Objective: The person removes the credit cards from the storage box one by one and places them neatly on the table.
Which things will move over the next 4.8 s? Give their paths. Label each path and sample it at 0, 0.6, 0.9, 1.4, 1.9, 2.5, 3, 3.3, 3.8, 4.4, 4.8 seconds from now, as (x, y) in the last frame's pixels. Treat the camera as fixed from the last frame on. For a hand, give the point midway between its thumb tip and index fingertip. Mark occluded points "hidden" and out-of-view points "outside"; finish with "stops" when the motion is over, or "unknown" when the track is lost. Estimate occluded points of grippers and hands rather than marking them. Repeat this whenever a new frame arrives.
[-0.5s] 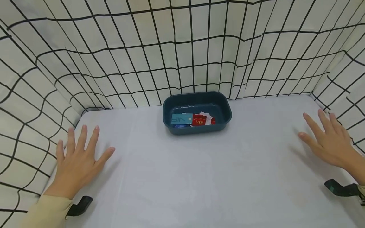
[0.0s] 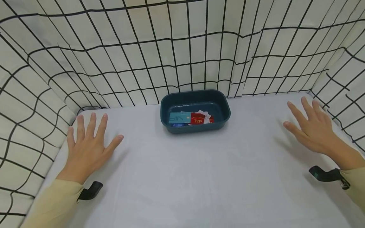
left hand: (107, 126) (117, 116) unknown
right hand: (279, 112) (263, 105) unknown

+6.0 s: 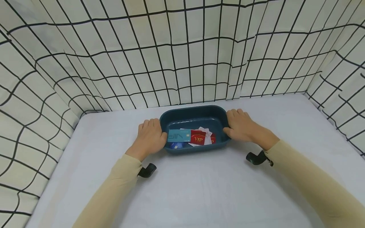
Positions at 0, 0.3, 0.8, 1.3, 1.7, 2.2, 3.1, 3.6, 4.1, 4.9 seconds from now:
dark teal plastic storage box: (195, 129) (195, 131) (194, 137) (194, 143) (195, 148) (196, 154) (198, 161) (197, 159) (197, 159) (192, 158)
left hand: (154, 131) (154, 134) (152, 140) (151, 146) (150, 152) (150, 158) (150, 165) (149, 161) (150, 157) (145, 156)
right hand: (220, 124) (221, 127) (221, 133) (222, 139) (224, 145) (226, 151) (230, 158) (227, 154) (225, 154) (221, 153)

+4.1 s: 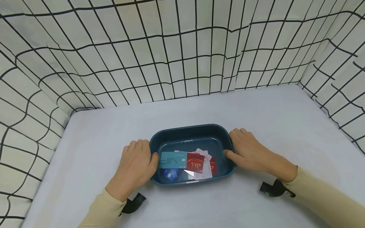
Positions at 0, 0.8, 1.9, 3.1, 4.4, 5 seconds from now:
right hand: (221, 148) (216, 147) (187, 142) (169, 140) (172, 144) (174, 145)

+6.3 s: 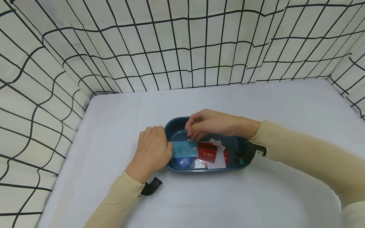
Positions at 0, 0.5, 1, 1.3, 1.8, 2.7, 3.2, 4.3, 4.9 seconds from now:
light blue VIP card: (185, 149) (185, 149) (184, 150) (184, 151) (184, 153) (186, 150) (188, 149) (196, 153) (196, 152)
right hand: (182, 131) (175, 143) (173, 146) (173, 146) (173, 145) (175, 146) (178, 144) (184, 146) (185, 145)

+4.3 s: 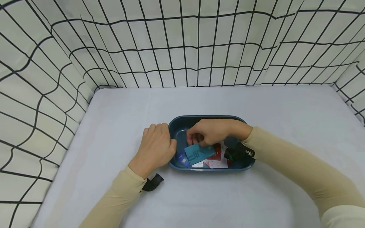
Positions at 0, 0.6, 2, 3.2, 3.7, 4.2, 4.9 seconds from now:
light blue VIP card: (200, 153) (200, 151) (205, 133) (239, 122) (253, 121) (261, 121) (263, 123)
right hand: (188, 145) (188, 144) (201, 125) (238, 115) (253, 115) (261, 117) (262, 120)

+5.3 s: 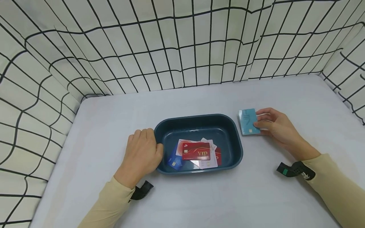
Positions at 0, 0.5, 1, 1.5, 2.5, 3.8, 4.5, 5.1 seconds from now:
light blue VIP card: (250, 122) (248, 124) (248, 126) (248, 128) (244, 129) stops
right hand: (247, 118) (246, 121) (244, 124) (245, 124) (250, 119) (222, 120) (208, 128) (200, 134)

